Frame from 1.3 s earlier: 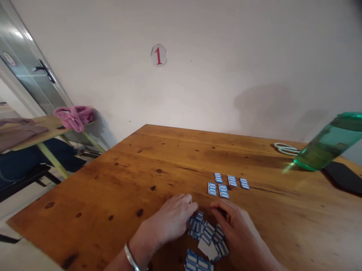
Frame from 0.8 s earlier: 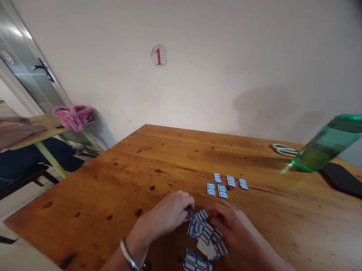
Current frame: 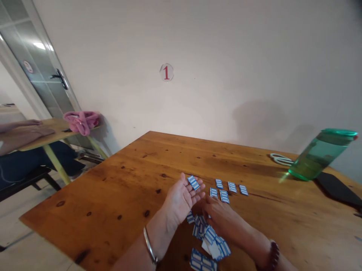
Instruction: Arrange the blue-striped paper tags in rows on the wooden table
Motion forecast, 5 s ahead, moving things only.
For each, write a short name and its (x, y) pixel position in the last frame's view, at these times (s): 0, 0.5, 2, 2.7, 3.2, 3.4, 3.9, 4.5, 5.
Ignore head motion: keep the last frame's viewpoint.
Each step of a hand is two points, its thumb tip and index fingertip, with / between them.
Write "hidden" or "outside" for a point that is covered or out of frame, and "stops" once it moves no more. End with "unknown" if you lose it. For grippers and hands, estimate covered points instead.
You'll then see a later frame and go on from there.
small stack of blue-striped paper tags: (193, 182) (192, 190) (215, 206) (215, 206) (198, 190) (197, 190) (197, 190) (188, 183) (188, 183)
pile of blue-striped paper tags: (210, 239) (210, 239) (210, 239) (210, 239) (210, 239) (210, 239) (206, 240) (207, 243) (210, 247)
left hand: (184, 174)/(197, 179) (187, 184)/(194, 186) (217, 205)/(217, 207) (219, 206)/(219, 207) (199, 188)/(196, 189) (198, 188)/(195, 188) (198, 187)/(195, 188) (190, 181)/(185, 182) (189, 181)/(187, 183)
right hand: (211, 215)/(202, 214) (211, 217)/(204, 216) (218, 202)/(223, 211) (216, 203)/(219, 211) (228, 224)/(227, 231) (226, 232)/(222, 237) (212, 233)/(210, 232) (205, 220)/(201, 223) (204, 222)/(194, 223)

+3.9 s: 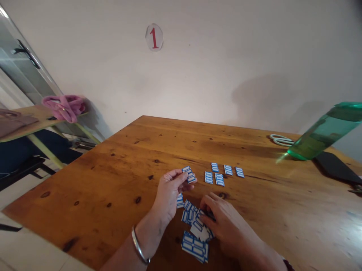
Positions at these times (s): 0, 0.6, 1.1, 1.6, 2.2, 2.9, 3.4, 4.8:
small stack of blue-striped paper tags: (189, 175) (180, 169) (180, 169) (184, 172) (199, 187) (200, 187) (205, 191) (178, 167)
blue-striped paper tag: hidden (188, 206) (188, 208) (200, 197) (211, 188) (211, 191) (208, 192) hidden
left hand: (191, 173)/(188, 173) (181, 167)/(177, 168) (181, 167)/(179, 168) (186, 170)/(183, 171) (201, 184)/(202, 185) (203, 184)/(204, 186) (208, 189)/(210, 189) (177, 166)/(176, 165)
right hand: (205, 215)/(202, 215) (198, 203)/(194, 206) (197, 205)/(187, 206) (199, 196)/(199, 193) (208, 188)/(213, 191) (211, 184)/(215, 193) (209, 186)/(213, 192) (185, 200)/(174, 198)

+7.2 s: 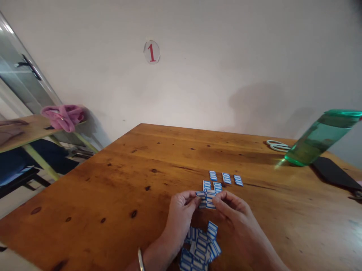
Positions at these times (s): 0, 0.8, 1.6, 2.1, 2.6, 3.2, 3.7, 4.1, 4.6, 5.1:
small stack of blue-striped paper tags: (202, 199) (205, 203) (206, 202) (207, 201) (205, 202) (188, 188) (185, 185) stops
pile of blue-striped paper tags: (203, 242) (203, 242) (203, 242) (203, 242) (203, 242) (203, 242) (198, 245) stops
left hand: (206, 197)/(208, 199) (208, 200)/(203, 204) (208, 199)/(208, 202) (210, 200)/(211, 201) (207, 198)/(210, 200) (190, 185)/(191, 185) (186, 183)/(187, 183) stops
right hand: (213, 196)/(217, 206) (206, 201)/(207, 206) (209, 199)/(209, 206) (208, 198)/(212, 205) (208, 198)/(213, 206) (203, 211)/(202, 217) (211, 241)/(207, 237) (207, 238)/(206, 240) (197, 223)/(192, 223) (220, 249)/(208, 246)

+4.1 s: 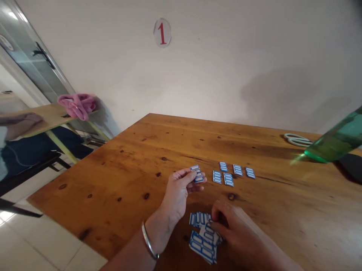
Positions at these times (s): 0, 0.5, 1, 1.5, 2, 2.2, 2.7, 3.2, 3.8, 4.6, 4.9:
small stack of blue-striped paper tags: (197, 174) (197, 174) (196, 173) (197, 174) (198, 175) (198, 175) (198, 176) (199, 176) (209, 185) (210, 187) (216, 194)
blue-striped paper tag: hidden hidden hidden hidden hidden hidden (215, 246) (213, 216) (221, 195) (223, 190) (221, 197)
left hand: (199, 172)/(199, 172) (199, 172)/(198, 172) (198, 171)/(198, 171) (198, 172)/(197, 171) (199, 173)/(199, 173) (200, 173)/(198, 173) (200, 173)/(200, 174) (201, 174)/(200, 173) (213, 184)/(213, 186) (215, 185)/(216, 187) (221, 190)/(221, 194)
right hand: (216, 223)/(216, 225) (206, 209)/(202, 209) (229, 234)/(216, 230) (230, 238)/(217, 234) (231, 246)/(219, 242) (233, 249)/(217, 242) (232, 241)/(216, 236) (216, 218)/(213, 222) (222, 191)/(223, 197) (223, 192)/(223, 198) (222, 199)/(228, 207)

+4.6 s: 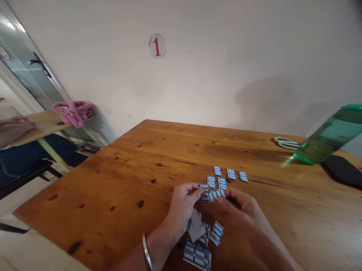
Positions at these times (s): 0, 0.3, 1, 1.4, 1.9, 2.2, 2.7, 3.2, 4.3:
small stack of blue-striped paper tags: (204, 192) (210, 199) (211, 198) (211, 197) (213, 198) (214, 198) (210, 199) (210, 195) (207, 197)
left hand: (209, 190)/(209, 192) (214, 195)/(215, 199) (213, 195)/(211, 197) (214, 194)/(208, 196) (214, 193)/(210, 197) (215, 194)/(211, 198) (213, 196)/(212, 201) (202, 196)/(208, 189) (201, 216)/(199, 189)
right hand: (216, 197)/(216, 203) (216, 204)/(222, 211) (211, 194)/(216, 204) (213, 193)/(212, 196) (216, 194)/(215, 196) (216, 193)/(217, 198) (212, 196)/(212, 201) (213, 197)/(213, 203) (214, 200)/(211, 206)

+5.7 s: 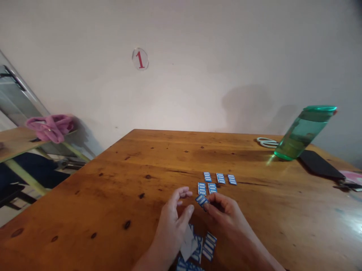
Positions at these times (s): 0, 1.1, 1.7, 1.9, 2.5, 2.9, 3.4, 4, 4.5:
small stack of blue-striped paper tags: (202, 200) (198, 209) (231, 195) (227, 192) (224, 189) (223, 189) (224, 189) (223, 194) (223, 194)
left hand: (191, 206)/(190, 190) (196, 207)/(196, 209) (187, 196)/(189, 192) (187, 196)/(188, 193) (187, 195)/(188, 193) (186, 195)/(188, 193) (182, 192)/(185, 190) (187, 239)/(190, 215) (191, 247)/(191, 214)
right hand: (202, 203)/(204, 209) (202, 206)/(203, 213) (233, 193)/(237, 201) (225, 187)/(226, 186) (226, 187)/(228, 187) (230, 190)/(227, 193) (230, 190)/(228, 190) (220, 247)/(211, 249) (215, 263)/(202, 263)

